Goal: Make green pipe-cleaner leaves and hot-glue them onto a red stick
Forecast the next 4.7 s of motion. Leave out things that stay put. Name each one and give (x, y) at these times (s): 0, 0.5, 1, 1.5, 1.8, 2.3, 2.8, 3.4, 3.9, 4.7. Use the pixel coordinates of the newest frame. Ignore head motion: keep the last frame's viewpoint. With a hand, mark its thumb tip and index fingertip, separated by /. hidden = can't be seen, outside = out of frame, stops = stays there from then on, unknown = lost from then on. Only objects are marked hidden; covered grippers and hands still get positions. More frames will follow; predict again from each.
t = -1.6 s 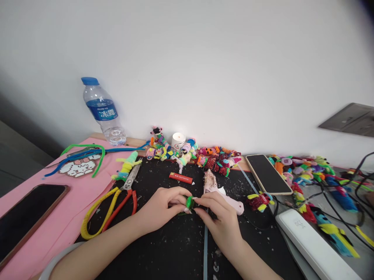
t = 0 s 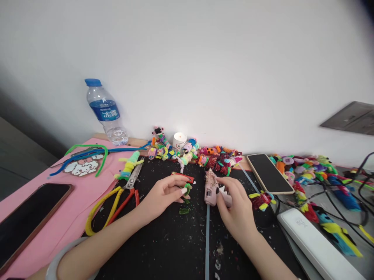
pink hot glue gun: (214, 192) (215, 192) (214, 192) (221, 194) (224, 204) (218, 209) (217, 207) (218, 206) (219, 204) (226, 197)
left hand: (187, 190)/(190, 181) (184, 183)/(185, 177) (182, 181)/(186, 176) (181, 180)/(186, 177) (182, 181)/(186, 180) (186, 186)/(189, 182) (185, 186)/(189, 182) (186, 187)/(189, 182) (187, 189)/(190, 184) (185, 185)/(188, 179)
right hand: (222, 195)/(216, 182) (223, 202)/(220, 183) (225, 203)/(221, 185) (223, 203)/(220, 191) (219, 210)/(217, 206) (215, 215)/(216, 217) (213, 214)/(221, 220) (215, 212)/(222, 218) (216, 211)/(221, 217) (221, 204)/(220, 204)

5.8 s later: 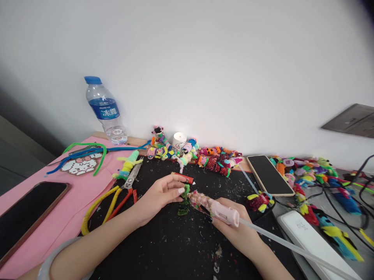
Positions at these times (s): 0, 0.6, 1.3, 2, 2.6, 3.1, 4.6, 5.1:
pink hot glue gun: (214, 208) (216, 205) (216, 208) (221, 200) (213, 192) (216, 191) stops
bright green pipe-cleaner craft piece: (186, 190) (187, 192) (186, 190) (184, 187) (178, 179) (181, 182) (188, 207) (190, 205)
dark green pipe-cleaner leaf: (183, 212) (183, 212) (183, 212) (183, 212) (183, 212) (181, 211) (190, 211) (192, 205)
left hand: (186, 189)/(189, 181) (185, 191)/(188, 184) (185, 189)/(188, 183) (183, 185)/(185, 180) (177, 177)/(178, 172) (179, 180)/(181, 174) (191, 204)/(193, 202) (191, 202)/(192, 196)
right hand: (212, 215)/(216, 219) (215, 212)/(222, 218) (213, 214)/(218, 219) (219, 206)/(221, 209) (222, 205)/(217, 187) (190, 212)/(185, 212) (203, 210)/(194, 207) (202, 210)/(198, 205)

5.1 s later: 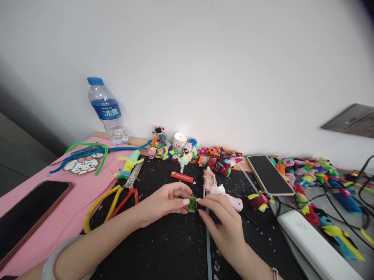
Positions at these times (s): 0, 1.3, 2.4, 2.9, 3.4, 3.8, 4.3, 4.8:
right hand: (203, 209)/(198, 204) (199, 210)/(195, 214) (202, 209)/(196, 206) (200, 212)/(195, 211) (198, 212)/(195, 218) (200, 213)/(195, 212) (200, 212)/(197, 200) (201, 213)/(197, 198)

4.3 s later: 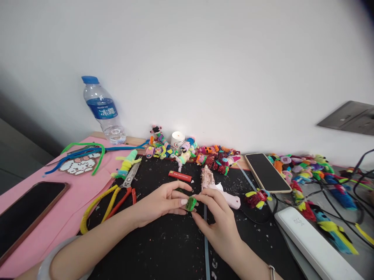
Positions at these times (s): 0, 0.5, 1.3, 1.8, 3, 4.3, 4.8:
pink hot glue gun: (214, 185) (214, 185) (212, 189) (213, 199) (212, 199) (210, 201) (212, 198)
bright green pipe-cleaner craft piece: (191, 204) (191, 203) (182, 180) (183, 186) (183, 186) (183, 184) (184, 189)
dark green pipe-cleaner leaf: (190, 202) (190, 201) (181, 179) (183, 184) (182, 184) (182, 184) (184, 188)
left hand: (188, 200)/(192, 191) (189, 205)/(191, 192) (180, 181)/(180, 175) (182, 185)/(185, 180) (181, 184)/(184, 180) (182, 184)/(184, 179) (183, 188)/(185, 184)
right hand: (198, 210)/(194, 199) (198, 211)/(195, 196) (217, 199)/(215, 186) (210, 207)/(216, 213) (211, 208)/(213, 212) (209, 208)/(215, 214) (212, 207)/(214, 211)

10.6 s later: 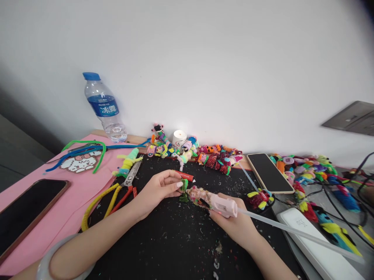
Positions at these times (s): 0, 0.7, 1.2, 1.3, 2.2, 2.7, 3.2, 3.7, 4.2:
pink hot glue gun: (213, 201) (214, 198) (214, 198) (214, 198) (216, 191) (210, 189) (208, 179) stops
bright green pipe-cleaner craft piece: (185, 184) (186, 187) (186, 187) (186, 187) (174, 170) (175, 172) (173, 171) (179, 177) (184, 183)
dark green pipe-cleaner leaf: (184, 184) (185, 186) (185, 186) (185, 186) (174, 169) (175, 171) (172, 169) (178, 176) (183, 181)
dark green pipe-cleaner leaf: hidden hidden hidden hidden (177, 189) (177, 189) (176, 190) (189, 188) (189, 186)
left hand: (184, 183)/(184, 180) (184, 186)/(183, 182) (184, 186)/(183, 183) (184, 187)/(183, 183) (173, 170)/(171, 166) (174, 172)/(172, 168) (173, 171)/(171, 166) (177, 175)/(176, 171) (183, 184)/(181, 176)
right hand: (211, 209)/(220, 216) (212, 206)/(213, 210) (213, 206)/(214, 210) (213, 205)/(213, 208) (219, 198)/(217, 186) (220, 196)/(215, 183) (183, 192)/(178, 188) (199, 190)/(194, 188) (203, 191)/(195, 186)

